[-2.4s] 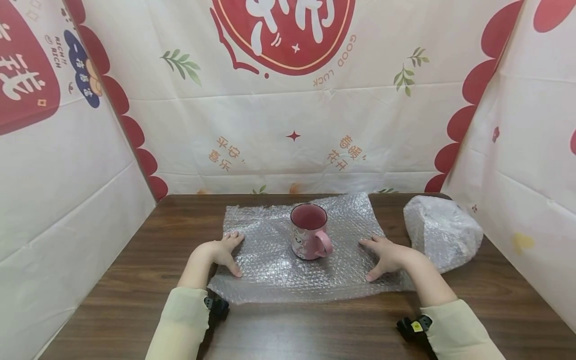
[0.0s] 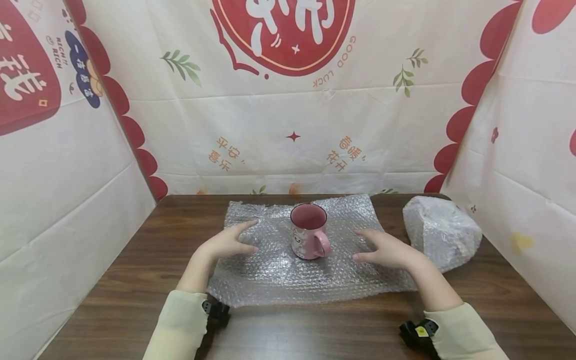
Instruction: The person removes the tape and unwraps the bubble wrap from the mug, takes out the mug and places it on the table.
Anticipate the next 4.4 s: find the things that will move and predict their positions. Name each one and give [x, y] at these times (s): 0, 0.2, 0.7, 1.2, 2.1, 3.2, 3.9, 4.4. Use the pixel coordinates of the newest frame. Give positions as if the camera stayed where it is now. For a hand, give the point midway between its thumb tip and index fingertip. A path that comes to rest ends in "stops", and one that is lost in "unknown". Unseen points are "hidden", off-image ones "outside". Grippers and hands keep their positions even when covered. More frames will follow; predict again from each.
left hand: [267, 235] [270, 230] [273, 223] [276, 219] [297, 222] [308, 226] stops
right hand: [364, 243] [361, 240] [351, 231] [344, 231] [336, 231] stops

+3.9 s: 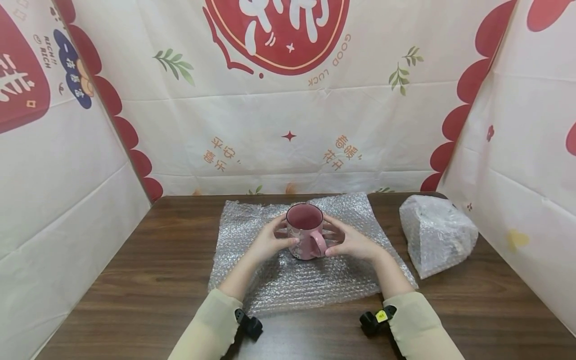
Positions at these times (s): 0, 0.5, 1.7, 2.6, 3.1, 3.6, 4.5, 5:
pink mug: [305, 231] [305, 231] [298, 227] [276, 233] [263, 229] [244, 232] [217, 228] [203, 228]
left hand: [304, 227] [304, 226] [298, 221] [275, 228] [262, 226] [242, 229] [216, 225] [199, 224]
right hand: [331, 232] [330, 232] [324, 228] [302, 235] [288, 232] [269, 234] [244, 228] [229, 227]

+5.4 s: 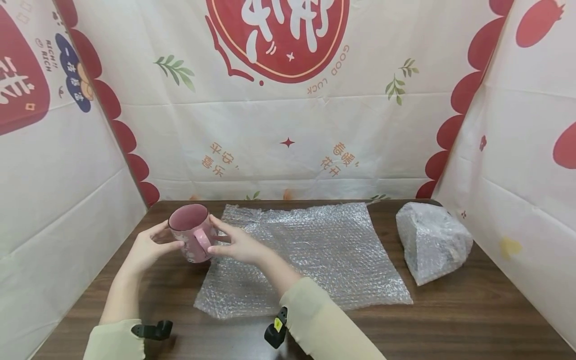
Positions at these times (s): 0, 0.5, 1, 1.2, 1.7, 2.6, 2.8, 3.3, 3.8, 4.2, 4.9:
left hand: [187, 229] [181, 230] [180, 232] [180, 231] [185, 232] [183, 230] [183, 230] [177, 226] [175, 219] [180, 216] [196, 213]
right hand: [218, 231] [211, 233] [208, 233] [208, 232] [212, 233] [212, 236] [212, 235] [217, 234] [223, 230] [232, 227] [257, 221]

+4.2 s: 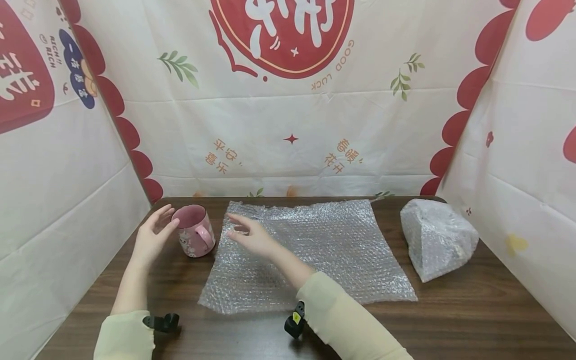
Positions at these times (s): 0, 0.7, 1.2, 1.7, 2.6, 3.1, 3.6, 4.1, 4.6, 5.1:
left hand: [184, 212] [201, 209] [220, 212] [237, 218] [258, 214] [275, 211] [291, 211] [311, 211] [331, 216] [351, 216]
right hand: [236, 223] [261, 218] [284, 222] [307, 221] [339, 213] [359, 208] [381, 205] unknown

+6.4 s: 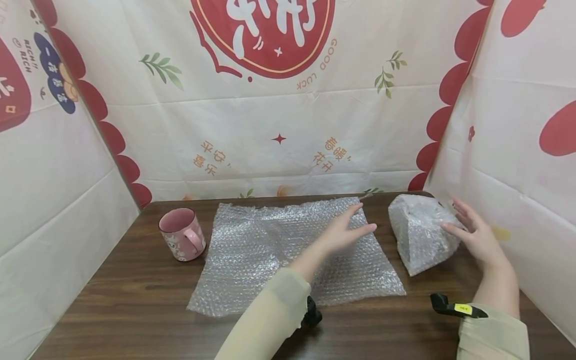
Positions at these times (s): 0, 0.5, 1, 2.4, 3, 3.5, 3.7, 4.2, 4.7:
bubble-wrapped bundle: [424, 232] [424, 232] [424, 232] [426, 232] [426, 231] [426, 226] [425, 223] [415, 220] [406, 215]
left hand: [378, 213] [391, 214] [405, 219] [421, 225] [422, 225] [421, 219] [420, 216] [410, 214] [401, 209]

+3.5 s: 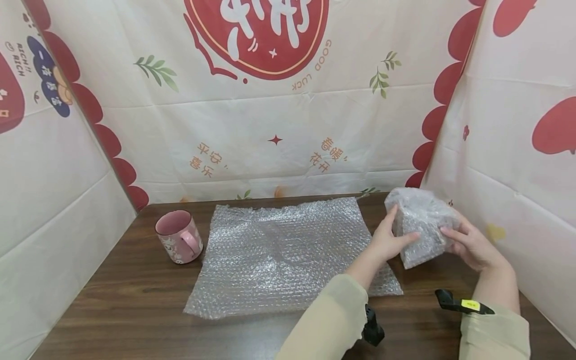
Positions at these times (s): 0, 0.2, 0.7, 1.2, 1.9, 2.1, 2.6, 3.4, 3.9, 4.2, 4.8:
bubble-wrapped bundle: [421, 225] [420, 222] [411, 219] [401, 215] [387, 212] [381, 211] [361, 209] [343, 211] [330, 211] [325, 214] [318, 218]
left hand: [416, 218] [415, 215] [406, 213] [397, 209] [383, 206] [377, 204] [357, 203] [339, 205] [326, 206] [319, 209] [312, 212]

